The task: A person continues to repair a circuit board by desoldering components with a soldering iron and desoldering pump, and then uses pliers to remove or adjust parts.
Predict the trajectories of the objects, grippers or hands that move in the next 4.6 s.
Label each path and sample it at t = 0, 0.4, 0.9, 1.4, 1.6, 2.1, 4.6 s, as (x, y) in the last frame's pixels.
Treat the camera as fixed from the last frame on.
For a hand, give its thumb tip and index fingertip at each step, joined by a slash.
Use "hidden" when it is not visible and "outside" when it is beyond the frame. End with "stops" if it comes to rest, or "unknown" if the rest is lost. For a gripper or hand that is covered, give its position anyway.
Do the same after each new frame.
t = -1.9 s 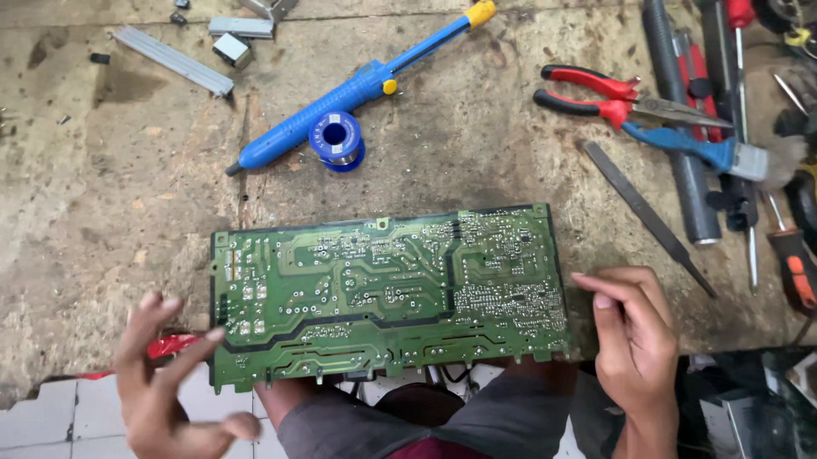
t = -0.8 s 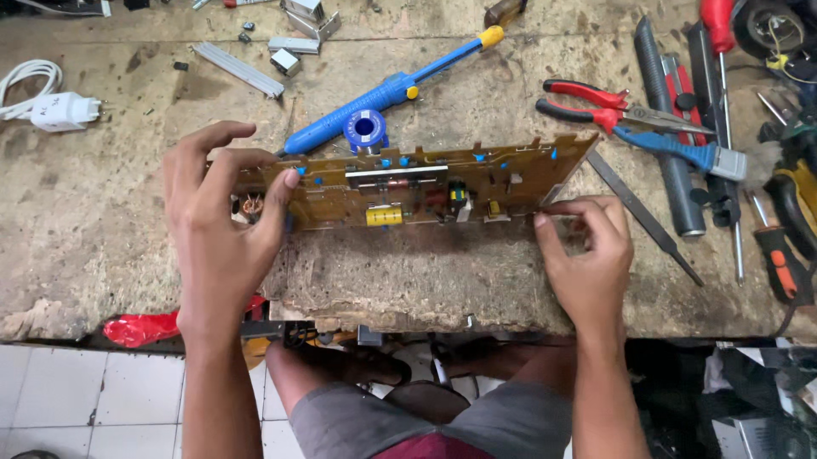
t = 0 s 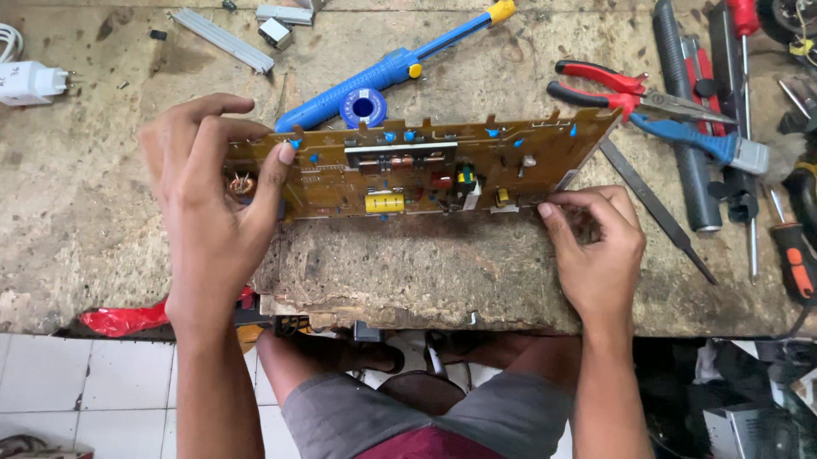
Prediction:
green circuit board: (411, 172) (411, 175) (428, 210) (414, 185) (411, 177) (413, 180) (366, 183)
left hand: (287, 141)/(270, 137) (281, 156)/(262, 152) (286, 202)/(262, 199) (288, 163)/(265, 166) (285, 156)/(261, 158) (277, 162)/(256, 163) (263, 212)/(238, 211)
right hand: (547, 205)/(553, 202) (587, 198)/(588, 191) (570, 207)/(592, 207) (536, 208)/(552, 209) (536, 207)/(555, 216) (541, 202)/(572, 198) unknown

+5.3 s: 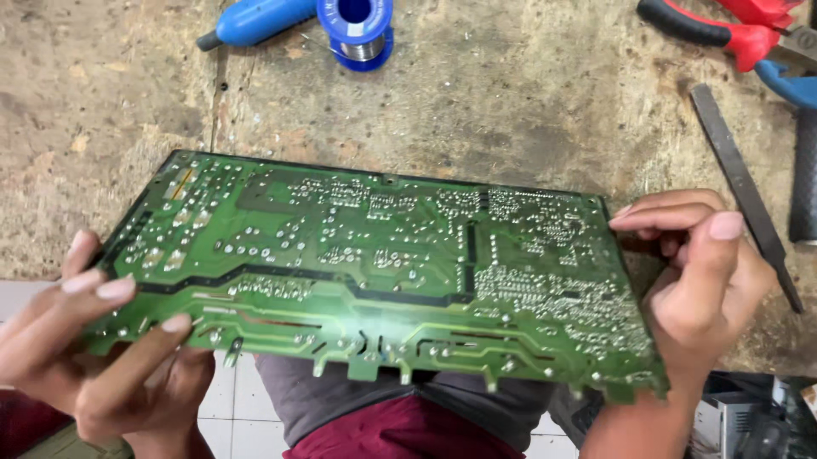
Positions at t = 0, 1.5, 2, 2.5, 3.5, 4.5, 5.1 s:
green circuit board: (373, 268) (380, 272) (397, 251) (401, 252) (412, 219) stops
blue desoldering pump: (271, 15) (271, 15) (271, 15) (271, 15) outside outside outside
left hand: (209, 310)/(187, 332) (282, 376)/(215, 332) (280, 327)/(230, 260) (393, 379)/(341, 273) (311, 27)/outside outside outside
right hand: (735, 214)/(623, 229) (713, 214)/(634, 210) (732, 225)/(648, 216) (737, 230)/(650, 220) outside/(742, 228) outside outside

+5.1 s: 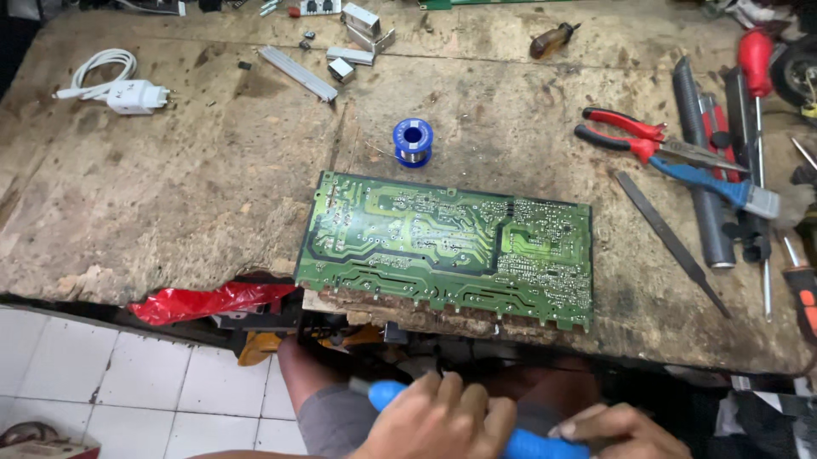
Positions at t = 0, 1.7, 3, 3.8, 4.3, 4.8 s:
blue desoldering pump: (536, 445) (463, 90) (501, 66) (502, 69) (508, 58) (414, 18)
orange-handled soldering iron: hidden outside (666, 324) stops
left hand: (478, 393)/(473, 417) (489, 98)/(501, 97) (510, 54)/(520, 71) (513, 54)/(518, 77) (522, 45)/(524, 62) (453, 24)/outside
right hand: outside/(598, 455) outside (690, 352)/(707, 363) (686, 357)/(697, 367) stops

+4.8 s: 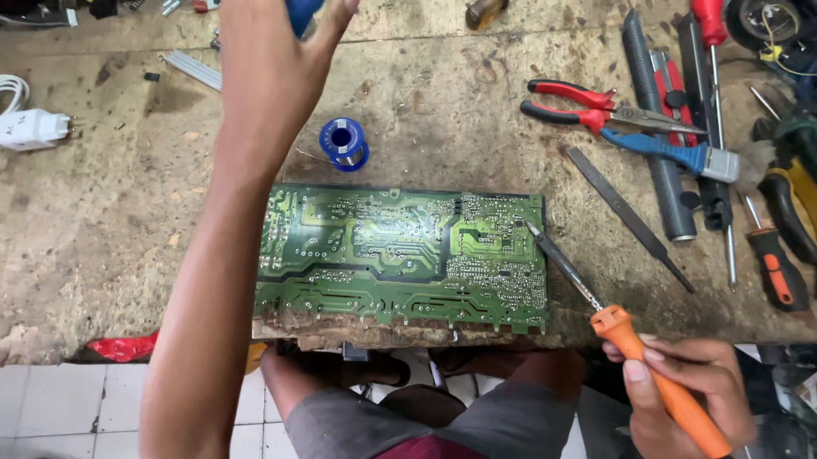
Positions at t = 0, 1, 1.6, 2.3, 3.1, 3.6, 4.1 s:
blue desoldering pump: (301, 13) (326, 113) stops
blue solder wire spool: (343, 144) (365, 146) outside outside outside outside (470, 241)
orange-handled soldering iron: (614, 325) (726, 352) (630, 350) (543, 389) (569, 371) (628, 355) (622, 353)
left hand: (346, 15)/outside (388, 168)/(373, 120) outside outside outside outside (466, 264)/(488, 226)
right hand: (635, 360)/(647, 364) (743, 407)/(744, 403) (634, 426)/(640, 411) outside outside (634, 442)/(641, 428) (643, 393)/(664, 395)

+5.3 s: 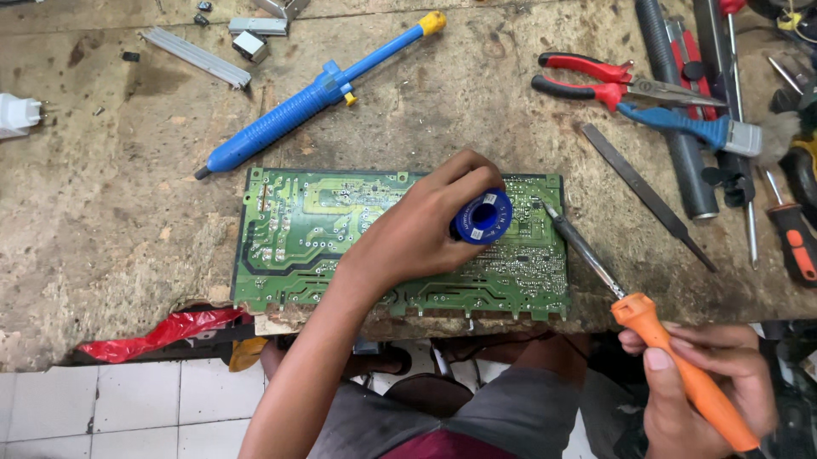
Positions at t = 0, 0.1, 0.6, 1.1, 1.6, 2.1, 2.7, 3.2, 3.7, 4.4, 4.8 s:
left hand: (495, 231)/(502, 195) (496, 230)/(502, 195) (496, 232)/(502, 194) (497, 233)/(504, 198) (496, 235)/(506, 198) (493, 232)/(505, 197) (490, 233)/(506, 198) (496, 236)/(510, 197) (494, 234)/(510, 197) (474, 242)/(488, 202) (477, 239)/(493, 200)
right hand: (654, 348)/(677, 357) (655, 348)/(677, 357) (654, 348)/(676, 356) (653, 352)/(675, 360) (650, 356)/(673, 362) (656, 347)/(676, 356) (660, 338)/(679, 349) (662, 339)/(683, 354) (660, 342)/(682, 352) (659, 356)/(675, 366) (645, 362)/(669, 368)

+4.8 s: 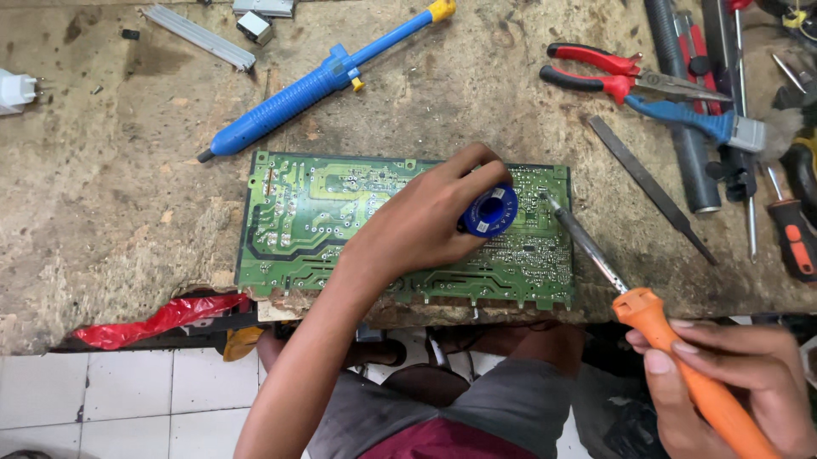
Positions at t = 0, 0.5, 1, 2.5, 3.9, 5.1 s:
blue desoldering pump: (331, 77) (331, 77) (331, 77) (331, 77) (331, 77) (478, 414)
blue solder wire spool: (489, 210) (485, 215) (485, 216) (491, 216) (131, 185) (131, 185)
orange-handled soldering iron: (638, 309) (601, 313) (591, 314) (586, 314) (747, 322) (721, 343)
left hand: (489, 226)/(507, 186) (486, 230)/(502, 192) (481, 230)/(502, 192) (492, 229)/(506, 192) (189, 172)/(81, 136) (426, 407)/(426, 407)
right hand: (655, 348)/(679, 354) (603, 349)/(626, 362) (587, 349)/(605, 364) (582, 351)/(600, 363) (785, 378)/(785, 367) outside/(743, 448)

